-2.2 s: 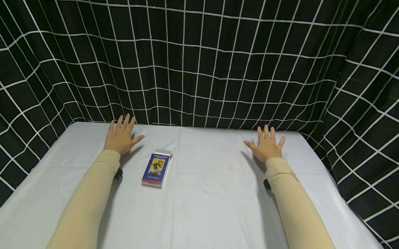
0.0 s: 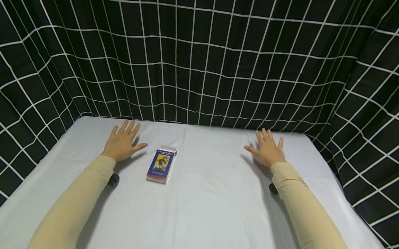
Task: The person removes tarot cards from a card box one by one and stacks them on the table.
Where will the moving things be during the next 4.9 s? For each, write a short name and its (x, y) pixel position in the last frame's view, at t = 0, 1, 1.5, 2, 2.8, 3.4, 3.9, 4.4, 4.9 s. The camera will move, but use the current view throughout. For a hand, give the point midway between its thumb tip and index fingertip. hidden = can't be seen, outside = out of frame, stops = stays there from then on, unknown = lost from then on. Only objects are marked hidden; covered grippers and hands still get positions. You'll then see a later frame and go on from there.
left hand: (156, 133) (162, 139) (164, 142) (166, 146) (170, 151) (172, 154) (175, 157) (177, 160) (179, 160)
right hand: (254, 137) (250, 145) (248, 145) unknown

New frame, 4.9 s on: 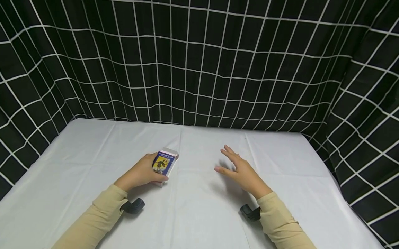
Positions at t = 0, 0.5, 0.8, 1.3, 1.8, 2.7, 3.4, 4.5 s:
blue tarot card box: (163, 165) (169, 169) (171, 171) (174, 173) (175, 174) (179, 173) stops
left hand: (175, 162) (180, 166) (180, 168) (182, 171) (183, 171) (188, 168) stops

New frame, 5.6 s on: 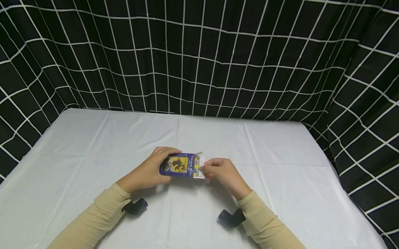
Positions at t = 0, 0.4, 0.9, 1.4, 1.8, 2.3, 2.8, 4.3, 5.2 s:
blue tarot card box: (177, 165) (176, 163) (177, 162) (177, 163) (177, 161) (176, 160) stops
tarot card with yellow coins: (197, 167) (199, 165) (202, 164) (204, 165) (206, 165) (207, 164) (209, 165) (221, 158) (227, 154)
right hand: (210, 165) (214, 160) (217, 155) (221, 153) (224, 154) (227, 155) (229, 155) (242, 159) (242, 160)

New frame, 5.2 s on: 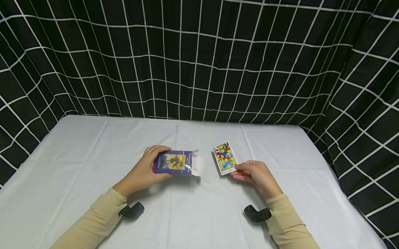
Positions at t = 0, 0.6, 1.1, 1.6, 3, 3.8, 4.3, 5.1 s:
right hand: (241, 164) (238, 164) (236, 166) (236, 167) (235, 167) (227, 160) (218, 159) (210, 162)

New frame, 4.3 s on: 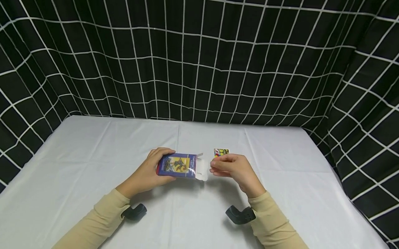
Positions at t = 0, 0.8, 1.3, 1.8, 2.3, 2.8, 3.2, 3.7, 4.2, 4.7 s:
white, blue and red tarot card: hidden hidden hidden hidden (201, 168) (203, 171) (205, 170) (207, 170) (209, 171) (211, 172)
right hand: (220, 160) (211, 164) (208, 166) (210, 165) (215, 161) (217, 159) (221, 158) (225, 158) (228, 160) (230, 161)

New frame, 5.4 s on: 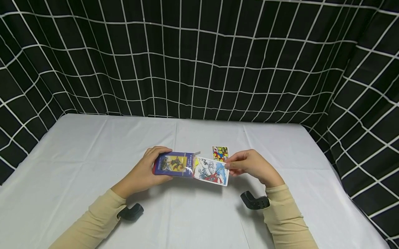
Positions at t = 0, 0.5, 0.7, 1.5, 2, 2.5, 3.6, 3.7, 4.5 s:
white, blue and red tarot card: (211, 171) (212, 171) (214, 166) (224, 152) (224, 155) (223, 156) (221, 158) stops
right hand: (232, 162) (234, 163) (236, 161) (242, 157) (241, 158) (236, 161) (236, 165) stops

